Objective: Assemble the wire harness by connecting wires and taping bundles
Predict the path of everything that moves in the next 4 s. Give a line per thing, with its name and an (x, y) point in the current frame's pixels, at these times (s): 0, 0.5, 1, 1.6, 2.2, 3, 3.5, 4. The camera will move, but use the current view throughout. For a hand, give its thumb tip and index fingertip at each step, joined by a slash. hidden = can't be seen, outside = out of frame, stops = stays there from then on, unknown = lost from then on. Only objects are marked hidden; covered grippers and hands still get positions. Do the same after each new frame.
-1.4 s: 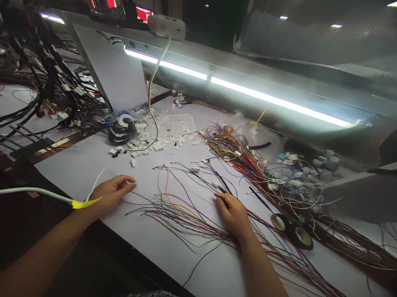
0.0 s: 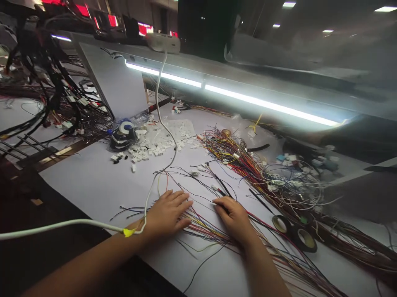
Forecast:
multicolored wire harness: (214, 233) (211, 233) (223, 237) (226, 243) (214, 237) (225, 233) (229, 236) (234, 238)
left hand: (189, 223)/(193, 206) (173, 212)/(176, 202) (158, 190)/(149, 197) (207, 283)/(215, 262) (155, 226)/(159, 228) (148, 209)/(148, 210) (146, 208)/(145, 206) unknown
right hand: (218, 206)/(212, 203) (218, 205)/(212, 202) (231, 194)/(227, 190) (227, 197)/(224, 192) (226, 199)/(223, 195) (229, 208)/(223, 196) (243, 241)/(241, 246) (248, 245)/(246, 249)

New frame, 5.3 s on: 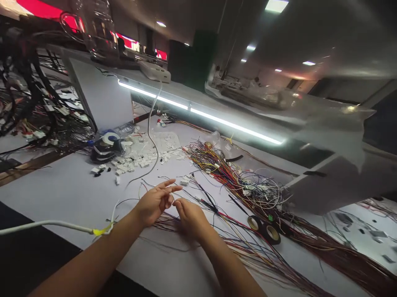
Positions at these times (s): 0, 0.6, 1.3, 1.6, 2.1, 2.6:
multicolored wire harness: (220, 235) (172, 223) (173, 223) (175, 220) (180, 218) (183, 220)
left hand: (174, 191)/(176, 184) (160, 182)/(163, 179) (163, 184)/(163, 187) (163, 172)/(164, 169) (167, 165)/(167, 166) (167, 178)/(169, 178)
right hand: (177, 202)/(174, 207) (165, 185)/(165, 174) (170, 189)/(170, 191) (178, 186)/(177, 190) (181, 183)/(180, 183) (181, 183)/(180, 186)

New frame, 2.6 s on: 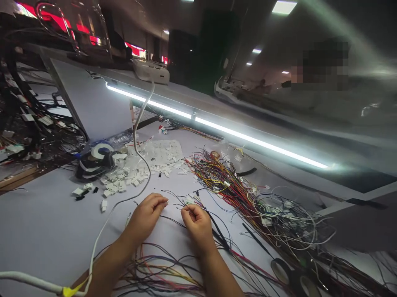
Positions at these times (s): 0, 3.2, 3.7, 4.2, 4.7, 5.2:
multicolored wire harness: (183, 272) outside outside (183, 292) (179, 270) (180, 274)
small green connector: hidden hidden (181, 214) (175, 226) (167, 210) (171, 213)
left hand: (164, 204)/(168, 202) (181, 219)/(176, 198) (182, 224)/(183, 229) (173, 219)/(175, 228) (168, 204)/(172, 207) (171, 209)/(173, 208)

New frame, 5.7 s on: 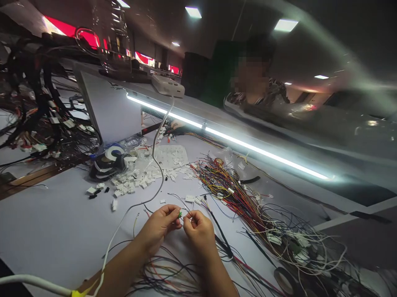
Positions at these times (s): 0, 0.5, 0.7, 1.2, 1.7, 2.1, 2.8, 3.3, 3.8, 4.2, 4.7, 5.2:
multicolored wire harness: (186, 276) (186, 279) (186, 279) (186, 279) (186, 280) (185, 280) (185, 278) (187, 280) (186, 280) (185, 279) (183, 278) outside
small green connector: (181, 214) (182, 218) (181, 218) (181, 217) (181, 218) (181, 218) (179, 217) (178, 216) (182, 218) (181, 217) (181, 216) (174, 232)
left hand: (181, 211)/(180, 212) (182, 212)/(182, 215) (184, 213)/(182, 215) (182, 213)/(181, 215) (183, 213)/(181, 217) (184, 214)/(181, 217) (180, 212)/(182, 211) (181, 212)/(180, 212) (182, 212)/(182, 213) (181, 212)/(182, 214) (182, 214)/(182, 215) (179, 248)/(183, 225)
right hand: (186, 219)/(186, 223) (184, 218)/(184, 222) (184, 219)/(181, 222) (183, 218)/(183, 222) (184, 219)/(183, 223) (183, 220)/(182, 223) (188, 217)/(182, 213) (188, 220)/(185, 221) (189, 220)/(185, 222) (188, 223)/(184, 223) (183, 217)/(181, 219) (183, 240)/(183, 250)

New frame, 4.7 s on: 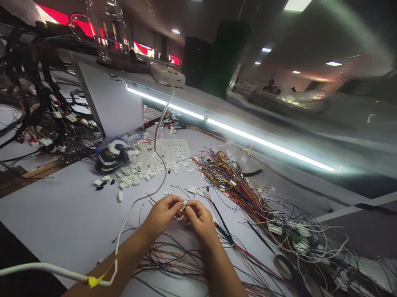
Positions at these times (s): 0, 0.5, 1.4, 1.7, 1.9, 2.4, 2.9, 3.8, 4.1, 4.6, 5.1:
multicolored wire harness: (186, 262) (193, 286) (241, 292) (235, 291) (236, 293) (229, 292) (214, 291) (203, 285) (201, 286) (203, 288) (204, 290)
black tape roll: (284, 267) (284, 267) (271, 248) (264, 255) (255, 254) (251, 252) (206, 233) (179, 236) (194, 225) (201, 228) (201, 241)
small green connector: (184, 207) (177, 221) (170, 209) (171, 212) (172, 212) (172, 215) (177, 215) (172, 214) (170, 214) (170, 212) (172, 207)
left hand: (185, 205)/(185, 206) (182, 235)/(186, 215) (177, 217)/(181, 213) (182, 221)/(179, 221) (183, 222)/(180, 220) (183, 225)/(179, 223) (187, 225)/(186, 222) (183, 221)/(183, 224) (183, 221)/(181, 222) (182, 217)/(181, 217) (183, 210)/(182, 210)
right hand: (186, 208)/(184, 210) (186, 229)/(186, 237) (279, 259)/(273, 242) (283, 279)/(273, 262) (265, 263)/(267, 258) (263, 262)/(246, 250) (218, 248)/(215, 239) (194, 235)/(192, 217) (196, 229)/(190, 218) (205, 235)/(199, 223) (209, 245)/(201, 236)

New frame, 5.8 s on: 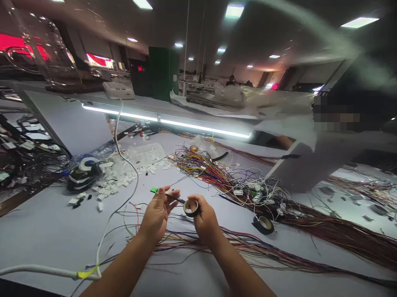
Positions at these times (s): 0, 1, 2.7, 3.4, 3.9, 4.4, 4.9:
multicolored wire harness: (186, 241) (197, 241) (218, 249) (222, 245) (216, 245) (223, 244) (216, 245)
black tape roll: (192, 207) (201, 209) (204, 223) (219, 216) (219, 223) (215, 224) (210, 226)
small green connector: (154, 191) (166, 179) hidden (228, 168) (236, 170) (297, 242) (248, 182)
left hand: (166, 190)/(171, 191) (188, 197)/(193, 199) unknown
right hand: (192, 205)/(188, 200) (201, 211)/(198, 201) (211, 224)/(210, 212) (213, 216)/(214, 211) (219, 230)/(217, 218) (212, 218)/(212, 212) (218, 230)/(219, 213)

